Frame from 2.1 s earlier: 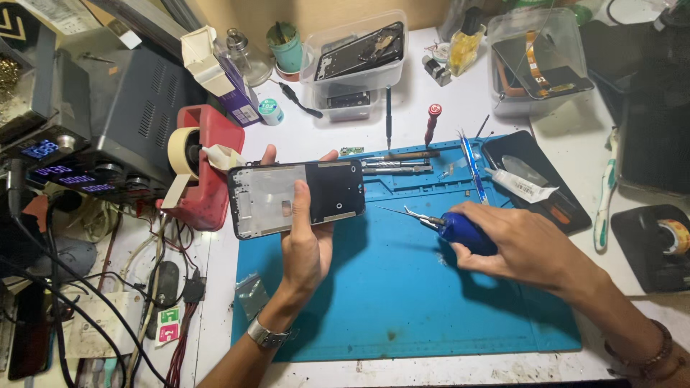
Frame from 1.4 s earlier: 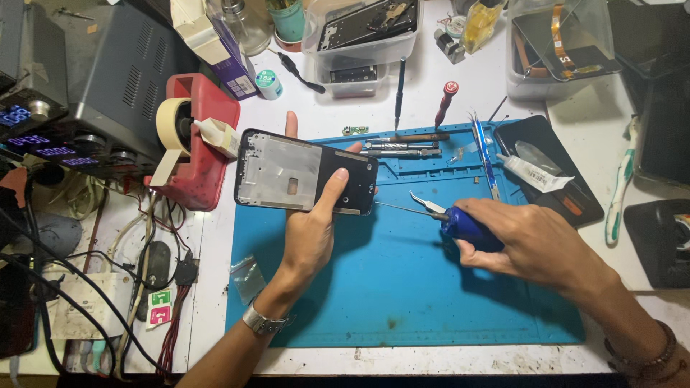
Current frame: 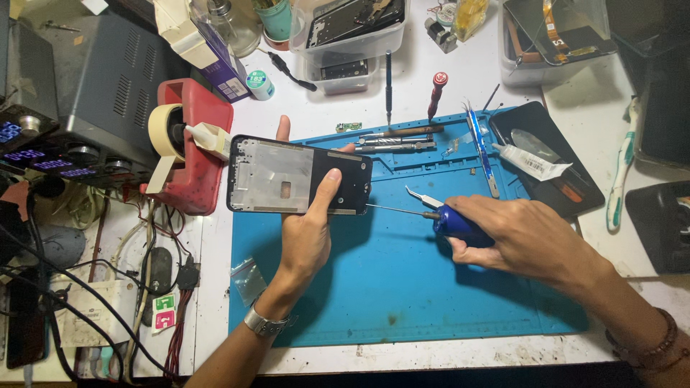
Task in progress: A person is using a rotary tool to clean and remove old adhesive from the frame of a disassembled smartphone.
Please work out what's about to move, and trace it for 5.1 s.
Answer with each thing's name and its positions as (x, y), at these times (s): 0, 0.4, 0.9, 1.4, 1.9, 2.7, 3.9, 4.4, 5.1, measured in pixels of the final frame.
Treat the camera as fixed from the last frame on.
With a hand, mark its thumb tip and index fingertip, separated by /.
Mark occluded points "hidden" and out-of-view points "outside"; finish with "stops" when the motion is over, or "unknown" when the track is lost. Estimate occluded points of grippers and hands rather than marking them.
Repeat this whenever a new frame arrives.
black and silver smartphone frame: (301, 179) (292, 179) (294, 180) (299, 182) (301, 181) (300, 179) (289, 201) (297, 231) (409, 203)
blue rotary tool: (466, 227) (462, 230) (464, 226) (463, 229) (464, 230) (463, 231) (457, 191) (407, 174) (418, 177)
left hand: (337, 174)/(279, 126) (329, 175)/(267, 126) (331, 174)/(273, 124) (335, 176)/(283, 127) (337, 177)/(284, 129) (334, 175)/(283, 128) (298, 201)/(274, 169) (315, 226)/(279, 197) (382, 211)/(366, 152)
right hand: (452, 252)/(450, 213) (448, 256)/(446, 219) (450, 255)/(448, 215) (449, 257)/(446, 216) (448, 262)/(446, 220) (448, 263)/(445, 219) (449, 221)/(446, 170) (402, 190)/(393, 163) (467, 152)/(447, 148)

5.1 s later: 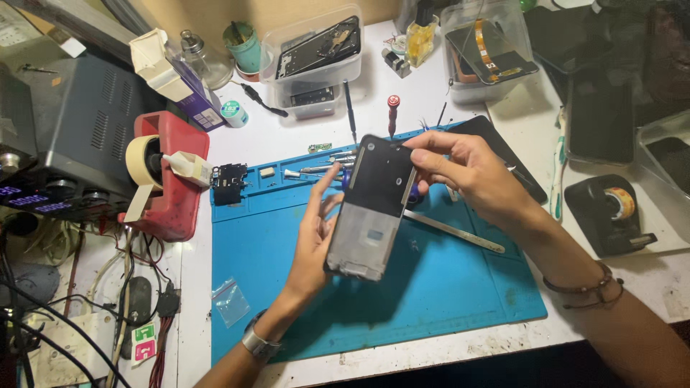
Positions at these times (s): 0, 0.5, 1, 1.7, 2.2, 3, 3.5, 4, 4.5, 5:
black and silver smartphone frame: (372, 208) (371, 253) (364, 274) (368, 287) (371, 288) (373, 289) (374, 291) (373, 288) (372, 290) (350, 276)
blue rotary tool: (415, 185) (415, 185) (415, 185) (415, 185) (415, 185) (415, 185) (415, 185) (415, 185) (375, 189) (436, 193)
silver curved tweezers: (451, 230) (429, 223) (438, 238) (426, 247) (420, 246) (420, 247) (418, 248) (434, 241) (427, 243) (418, 246)
left hand: (349, 217)/(330, 166) (326, 210)/(371, 187) (320, 220)/(357, 215) (333, 226)/(385, 229) (335, 227)/(382, 231) (337, 227)/(384, 232) (339, 228)/(385, 233) (337, 227)/(384, 231) (335, 228)/(381, 231) (333, 213)/(377, 226)
right hand: (416, 159)/(400, 158) (418, 206)/(416, 209) (437, 250)/(438, 241) (420, 252)/(420, 255) (409, 253)/(417, 255) (410, 250)/(418, 255) (408, 251)/(418, 258) (428, 242)/(437, 241) (382, 211)/(375, 185) (427, 221)/(433, 185)

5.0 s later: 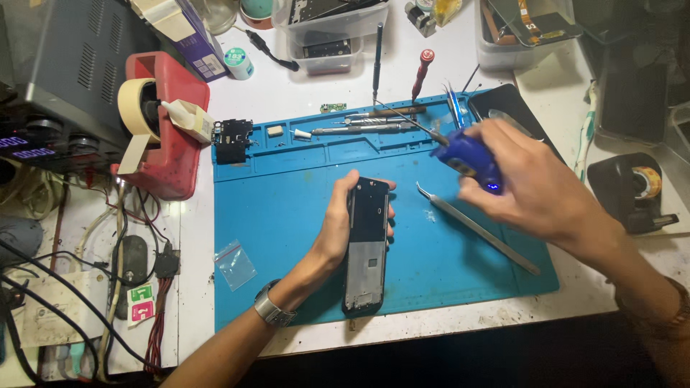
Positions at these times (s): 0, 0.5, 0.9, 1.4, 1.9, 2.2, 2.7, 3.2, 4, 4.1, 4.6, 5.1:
blue rotary tool: (472, 161) (502, 233) (498, 229) (497, 233) (497, 232) (497, 232) (494, 239) (493, 242) (493, 250) (494, 250) (493, 254) (489, 259)
left hand: (354, 177)/(397, 194) (376, 176)/(408, 204) (379, 177)/(409, 208) (378, 178)/(410, 206) (379, 176)/(411, 205) (376, 175)/(411, 204) (370, 174)/(411, 202) stops
right hand: (457, 191)/(464, 153) (486, 261)/(493, 215) (482, 253)/(489, 221) (480, 256)/(487, 224) (480, 256)/(485, 221) (480, 258)/(485, 220) (481, 258)/(483, 224) (482, 262)/(482, 229) (480, 271)/(480, 236) (481, 275)/(479, 236) (483, 276)/(475, 234) (477, 283)/(477, 244)

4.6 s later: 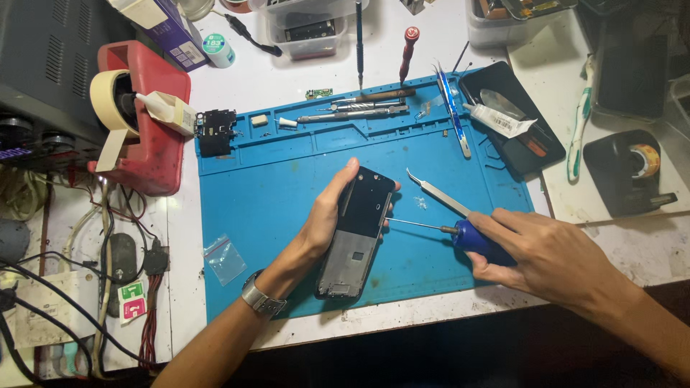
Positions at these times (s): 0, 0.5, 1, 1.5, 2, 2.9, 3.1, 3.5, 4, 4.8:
blue rotary tool: (485, 241) (481, 247) (480, 252) (476, 260) (487, 255) (480, 256) (484, 253) (483, 254) stops
right hand: (475, 264)/(467, 222) (469, 271)/(468, 232) (469, 283)/(468, 238) (468, 289)/(465, 244) (478, 277)/(477, 240) (468, 285)/(467, 238) (471, 281)/(472, 239) (471, 284)/(471, 240) stops

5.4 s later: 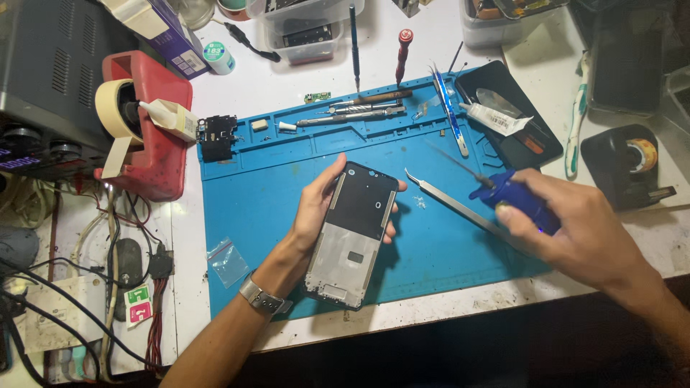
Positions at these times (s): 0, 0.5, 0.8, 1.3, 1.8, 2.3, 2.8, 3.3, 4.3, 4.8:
black and silver smartphone frame: (353, 234) (357, 246) (349, 180) (319, 159) (285, 140) (294, 153) (307, 154) (318, 158) stops
blue rotary tool: (521, 205) (419, 163) (449, 144) (440, 155) (458, 138) (453, 165) (441, 183) (444, 175) stops
left hand: (346, 159)/(407, 194) (361, 178)/(404, 186) (338, 178)/(382, 159) (380, 149)/(365, 140) (325, 158)/(341, 122) (303, 158)/(323, 116) (273, 133)/(334, 125) (292, 137)/(347, 169) (295, 137)/(352, 136) (296, 135)/(351, 133)
right hand: (503, 219)/(504, 202) (392, 203)/(383, 170) (410, 151)/(410, 137) (405, 176)/(404, 161) (430, 156)/(433, 155) (445, 189)/(430, 151) (433, 213)/(420, 171) (436, 197)/(428, 164) stops

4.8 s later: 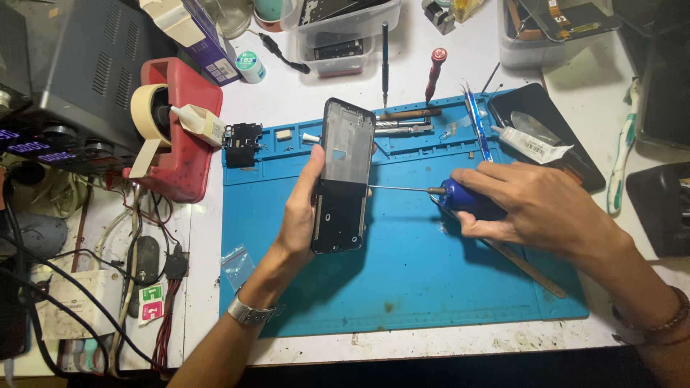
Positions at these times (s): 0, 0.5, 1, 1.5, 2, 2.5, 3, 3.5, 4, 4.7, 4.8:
black and silver smartphone frame: (344, 179) (341, 177) (339, 174) (339, 174) (338, 174) (335, 172) (332, 171) (331, 169) (318, 164) stops
blue rotary tool: (473, 199) (470, 205) (469, 211) (469, 208) (467, 212) (466, 219) (464, 221) stops
left hand: (318, 152)/(375, 152) (313, 151)/(373, 150) (309, 149)/(370, 147) (311, 150)/(371, 150) (309, 148)/(371, 148) (305, 147)/(364, 143) (302, 148)/(363, 143) (298, 148)/(361, 141) (281, 142)/(351, 145) (281, 150)/(343, 130) (278, 150)/(342, 129)
right hand: (460, 227)/(458, 188) (459, 240)/(453, 192) (456, 241)/(452, 202) (456, 238)/(451, 198) (454, 244)/(453, 206) (453, 250)/(445, 207) (453, 251)/(440, 207) (452, 253)/(441, 211) (451, 248)/(441, 209) (450, 254)/(438, 206) (452, 257)/(438, 206)

